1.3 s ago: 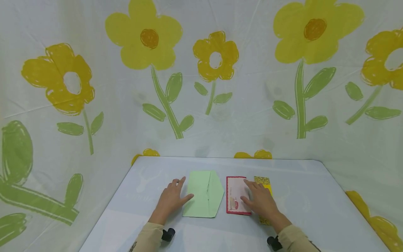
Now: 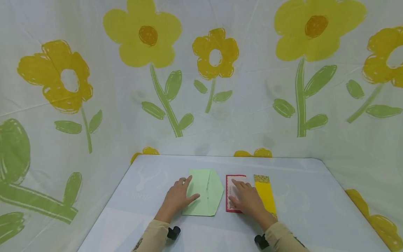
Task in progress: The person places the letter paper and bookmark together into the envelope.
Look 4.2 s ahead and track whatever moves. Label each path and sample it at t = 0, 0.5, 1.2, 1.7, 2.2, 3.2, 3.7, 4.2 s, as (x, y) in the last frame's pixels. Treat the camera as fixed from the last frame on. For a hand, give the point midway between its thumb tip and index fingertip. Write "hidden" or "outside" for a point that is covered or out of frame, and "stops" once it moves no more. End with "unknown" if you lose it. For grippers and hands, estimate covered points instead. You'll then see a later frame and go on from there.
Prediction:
left hand: (194, 187) (196, 188) (199, 188) (201, 188) (202, 188) stops
right hand: (230, 191) (226, 191) (222, 192) (220, 191) stops

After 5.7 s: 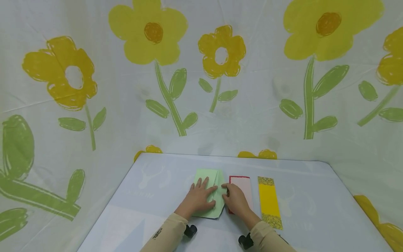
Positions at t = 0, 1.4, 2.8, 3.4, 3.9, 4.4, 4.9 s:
right hand: (221, 192) (223, 191) (230, 190) (235, 188) (240, 188) (244, 188) (246, 189)

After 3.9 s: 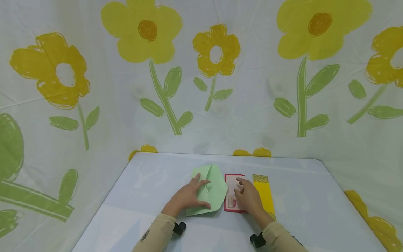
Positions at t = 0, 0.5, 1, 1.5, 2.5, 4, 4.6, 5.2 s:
red-bordered letter paper: (236, 193) (236, 193) (236, 193) (236, 193) (236, 193) (237, 190) (239, 188) (240, 186)
right hand: (235, 186) (239, 186) (242, 186) (242, 188) (239, 190) (241, 186) (243, 184) (244, 182)

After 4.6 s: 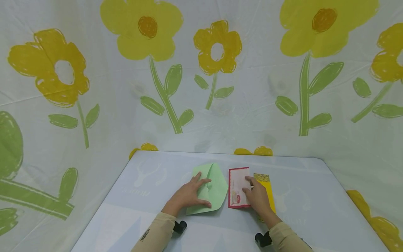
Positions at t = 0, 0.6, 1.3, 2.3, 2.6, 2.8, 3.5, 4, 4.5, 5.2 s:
red-bordered letter paper: (240, 188) (241, 185) (241, 184) (237, 183) (235, 183) (234, 183) (231, 184) (228, 184) (225, 185) (223, 186)
right hand: (244, 184) (245, 181) (245, 180) (241, 179) (239, 179) (238, 179) (234, 180) (231, 180) (229, 181) (226, 183)

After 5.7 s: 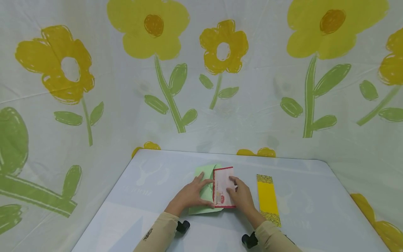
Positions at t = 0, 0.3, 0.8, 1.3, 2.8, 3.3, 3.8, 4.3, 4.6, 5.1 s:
red-bordered letter paper: (224, 187) (223, 187) (223, 187) (222, 188) (219, 188) (218, 188) (218, 188) (216, 189) stops
right hand: (227, 184) (226, 184) (226, 184) (225, 185) (223, 184) (221, 184) (221, 184) (217, 185) stops

